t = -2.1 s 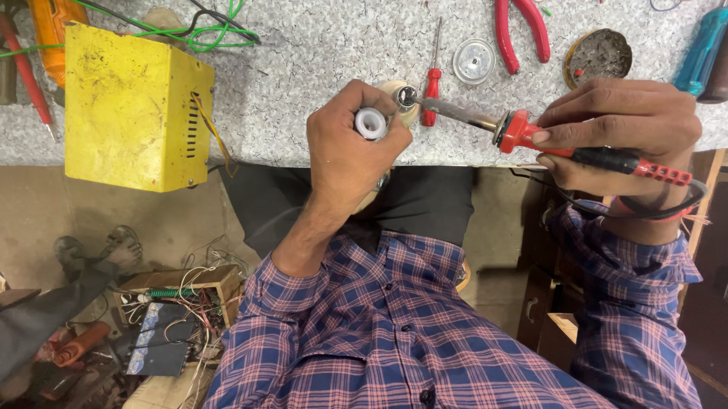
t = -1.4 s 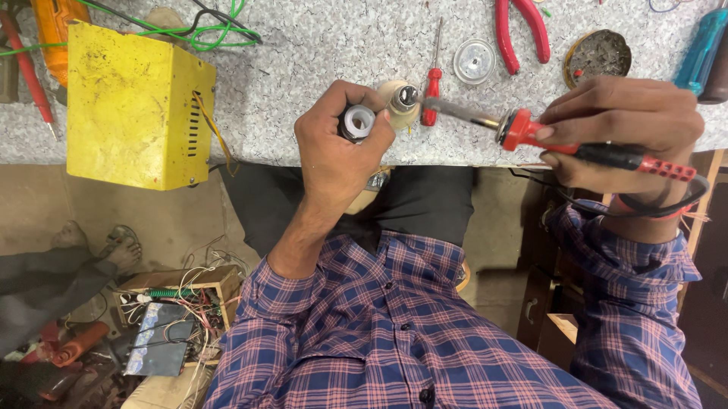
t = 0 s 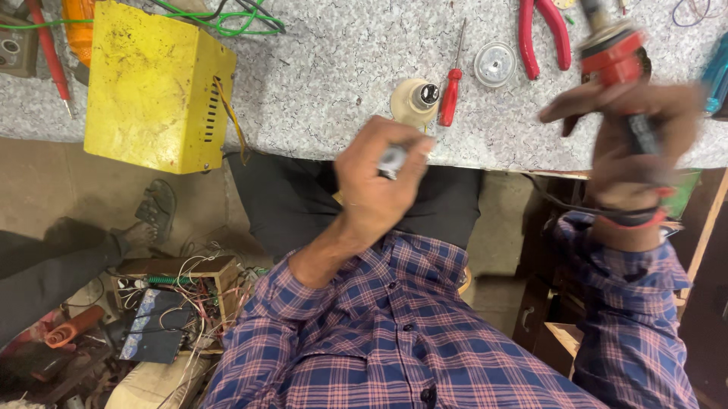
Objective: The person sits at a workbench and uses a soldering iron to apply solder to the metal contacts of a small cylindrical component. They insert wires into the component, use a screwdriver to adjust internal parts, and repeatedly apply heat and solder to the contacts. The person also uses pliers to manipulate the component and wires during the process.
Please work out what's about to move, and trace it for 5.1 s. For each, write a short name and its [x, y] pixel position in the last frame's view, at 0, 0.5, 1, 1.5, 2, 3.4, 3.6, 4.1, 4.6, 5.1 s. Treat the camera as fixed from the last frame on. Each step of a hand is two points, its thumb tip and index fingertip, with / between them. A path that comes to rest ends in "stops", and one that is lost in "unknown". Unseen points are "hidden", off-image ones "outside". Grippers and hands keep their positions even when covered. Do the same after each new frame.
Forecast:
red soldering iron: [618, 68] [612, 109] [570, 125] [568, 130] [563, 137] stops
small white solder wire spool: [391, 161] [370, 145] [385, 135] [387, 134] [386, 135] [391, 129] stops
left hand: [428, 144]/[420, 138] [405, 130]/[394, 126] [419, 117]/[404, 116] [420, 117]/[406, 115] [420, 118]/[405, 117] [424, 111]/[409, 112] stops
right hand: [646, 164]/[600, 100] [638, 127]/[627, 93] [576, 133]/[576, 106] [569, 138]/[569, 111] [560, 154]/[564, 120] stops

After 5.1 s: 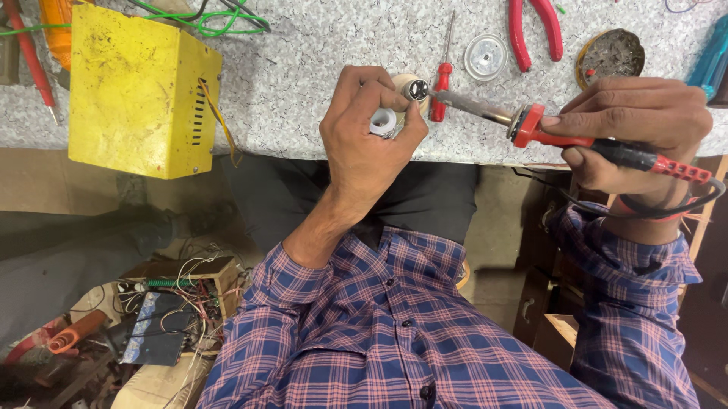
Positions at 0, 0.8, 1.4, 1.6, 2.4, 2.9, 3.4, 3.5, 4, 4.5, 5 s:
red soldering iron: [553, 133] [557, 126] [543, 130] [543, 131] [542, 128] [541, 129] [543, 130] [544, 130] [541, 129] [560, 68] [528, 85]
small white solder wire spool: [383, 123] [378, 122] [380, 120] [383, 122] [387, 121] [383, 123] [376, 123] [376, 123] [375, 123] [420, 159] [393, 157]
left hand: [416, 108]/[401, 109] [410, 111]/[397, 106] [410, 106]/[395, 102] [410, 108]/[395, 104] [411, 104]/[395, 104] [407, 105]/[392, 104] [403, 107]/[388, 103] [404, 107]/[387, 103] [402, 107]/[385, 106] [462, 147]/[455, 151] [471, 145]/[469, 160]
right hand: [557, 142]/[554, 113] [558, 144]/[559, 110] [544, 143]/[545, 115] [544, 141]/[545, 113] [544, 140]/[542, 115] [543, 140]/[542, 116] [543, 141]/[542, 116] [543, 140]/[542, 114] [546, 141]/[544, 115] [544, 136]/[540, 111] [495, 148]/[523, 134]

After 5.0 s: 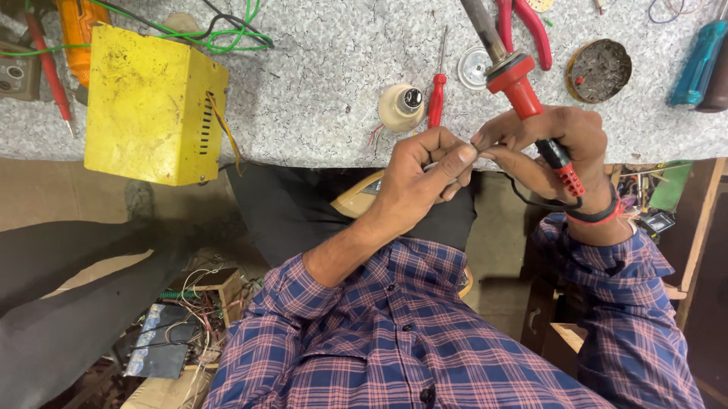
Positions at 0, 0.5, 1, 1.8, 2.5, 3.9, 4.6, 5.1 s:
red soldering iron: [520, 93] [589, 60] [548, 129] [539, 129] [538, 130] [535, 134] [554, 128] [547, 130]
small white solder wire spool: [392, 164] [365, 162] [372, 148] [377, 142] [381, 140] [385, 137] [391, 142] [397, 139]
left hand: [467, 152]/[466, 166] [392, 138]/[380, 136] [391, 132]/[380, 131] [398, 125]/[385, 124] [401, 123]/[388, 122] [406, 120]/[391, 119] [409, 124]/[394, 119] [412, 118]/[402, 110]
right hand: [491, 154]/[517, 140] [593, 128]/[581, 98] [565, 136]/[555, 112] [549, 130]/[542, 110] [552, 131]/[541, 113] [546, 135]/[540, 117] [570, 134]/[563, 108] [557, 136]/[551, 111]

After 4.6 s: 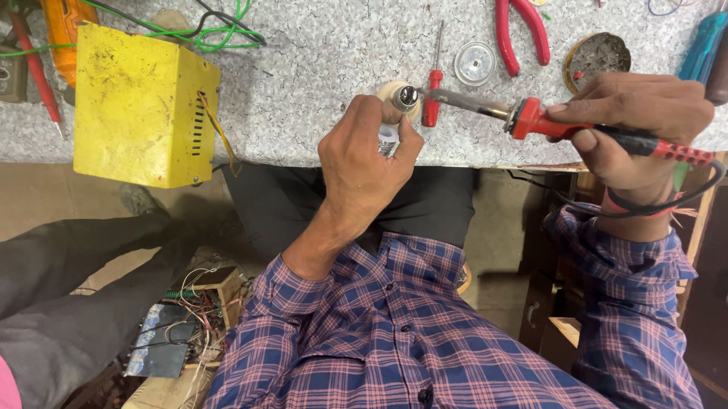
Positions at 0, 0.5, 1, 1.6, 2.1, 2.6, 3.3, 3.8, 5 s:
red soldering iron: [553, 124] [546, 126] [545, 127] [544, 127] [543, 125] [571, 50] [534, 75] hidden hidden
small white solder wire spool: [388, 140] [394, 137] [396, 133] [398, 130] [398, 130] [407, 156] [427, 159] hidden [299, 68]
left hand: [406, 121]/[391, 117] [409, 116]/[398, 107] [411, 113]/[398, 107] [412, 111]/[396, 116] [413, 112]/[397, 115] [442, 142]/[434, 140] [461, 149]/[461, 160] [299, 85]/[297, 54] [407, 112]/[407, 81]
right hand: [569, 131]/[562, 103] [556, 133]/[549, 107] [557, 132]/[548, 106] [553, 131]/[548, 104] [557, 129]/[550, 103] [562, 127]/[550, 89] [497, 134]/[524, 119] outside [702, 62]/outside

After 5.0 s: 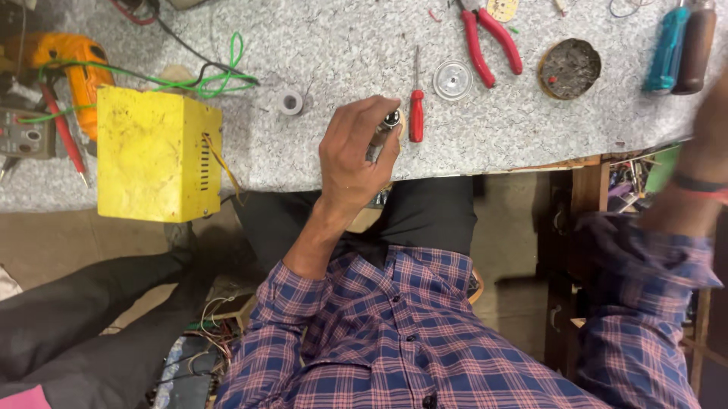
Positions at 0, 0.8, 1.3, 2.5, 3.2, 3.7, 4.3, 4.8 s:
cream bulb housing with metal cap: [387, 123] [385, 124] [387, 123] [371, 136] [373, 141] [374, 141] [371, 139] [369, 129]
red-handled long-nose pliers: [481, 28] [479, 26] [494, 14] [417, 113] [421, 130] [426, 128] [437, 108] [497, 27]
left hand: [396, 130]/[392, 103] [399, 128]/[400, 105] [405, 137]/[389, 102] [387, 150]/[394, 114] [395, 157]/[404, 125] [397, 158]/[406, 123] [397, 158]/[400, 119] [389, 143]/[387, 104]
right hand: [677, 53]/[700, 24] [477, 69]/[508, 20] [499, 35]/outside [444, 101]/[411, 64] [442, 103]/[409, 81] [426, 111]/[422, 101] [451, 77]/[429, 52] [502, 49]/[513, 15]

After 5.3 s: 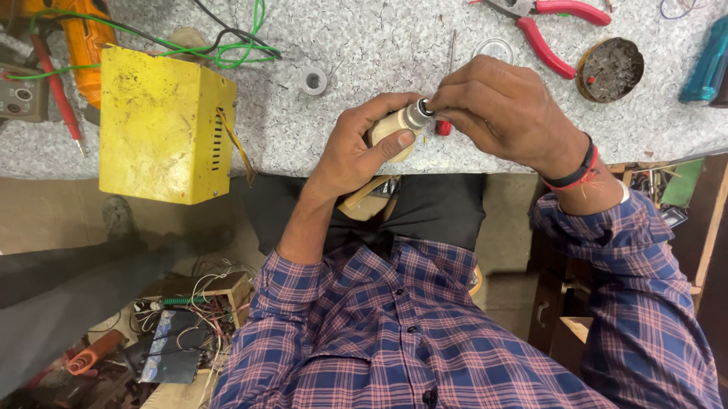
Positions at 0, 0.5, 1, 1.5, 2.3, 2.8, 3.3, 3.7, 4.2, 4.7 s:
cream bulb housing with metal cap: [398, 126] [413, 115] [426, 99] [394, 106] [365, 113] [337, 100] [361, 105] [384, 70] hidden hidden
left hand: [413, 138]/[419, 103] [429, 127]/[426, 86] [431, 111]/[428, 78] [416, 118]/[403, 81] [384, 120]/[372, 91] [361, 106]/[349, 78] [382, 113]/[365, 80] [416, 66]/[386, 21] unknown
right hand: [434, 120]/[437, 100] [453, 92]/[450, 82] [456, 78]/[462, 83] [458, 95]/[454, 81] [398, 123]/[405, 98] [388, 112]/[392, 89] [391, 106]/[392, 81] [433, 37]/[436, 23] unknown

